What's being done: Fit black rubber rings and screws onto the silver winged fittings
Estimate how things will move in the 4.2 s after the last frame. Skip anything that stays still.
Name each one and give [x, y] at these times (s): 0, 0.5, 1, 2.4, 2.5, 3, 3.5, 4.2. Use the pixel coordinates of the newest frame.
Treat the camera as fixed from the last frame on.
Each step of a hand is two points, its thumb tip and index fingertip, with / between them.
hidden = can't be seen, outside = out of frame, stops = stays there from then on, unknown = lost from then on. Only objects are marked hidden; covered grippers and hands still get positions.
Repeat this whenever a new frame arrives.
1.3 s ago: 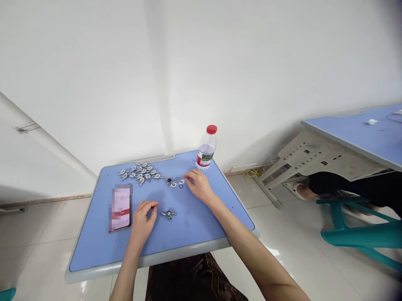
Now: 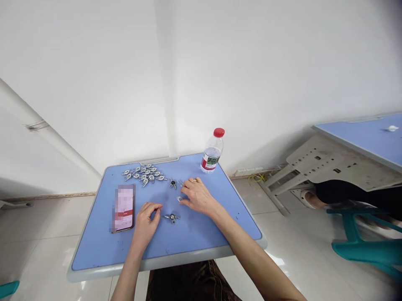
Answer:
silver winged ring piece: [180, 199] [182, 194] [184, 188] [167, 202] [166, 204] [170, 209] [173, 211] [174, 216]
left hand: [158, 209]/[163, 207] [158, 209]/[164, 207] [159, 207]/[163, 203] [165, 204]/[166, 206] [164, 203]/[166, 205] [170, 209]/[171, 212] [164, 205]/[166, 209] [163, 204]/[164, 208]
right hand: [180, 201]/[182, 194] [183, 201]/[182, 200] [184, 187]/[186, 191] [169, 205]/[172, 209] [170, 205]/[171, 208] [173, 209]/[173, 210] [177, 208]/[176, 211] [177, 220]/[179, 223]

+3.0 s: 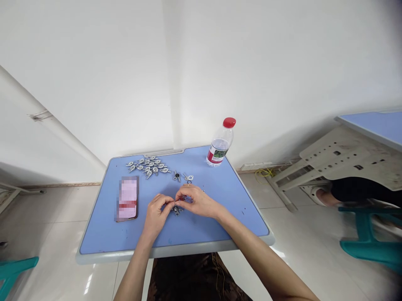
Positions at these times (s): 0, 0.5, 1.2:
silver winged ring piece: [174, 201] [177, 204] [178, 209]
left hand: [174, 202]/[175, 205] [168, 197]/[170, 202] [167, 196]/[168, 201]
right hand: [177, 202]/[177, 203] [181, 201]/[181, 204] [181, 213]/[183, 216]

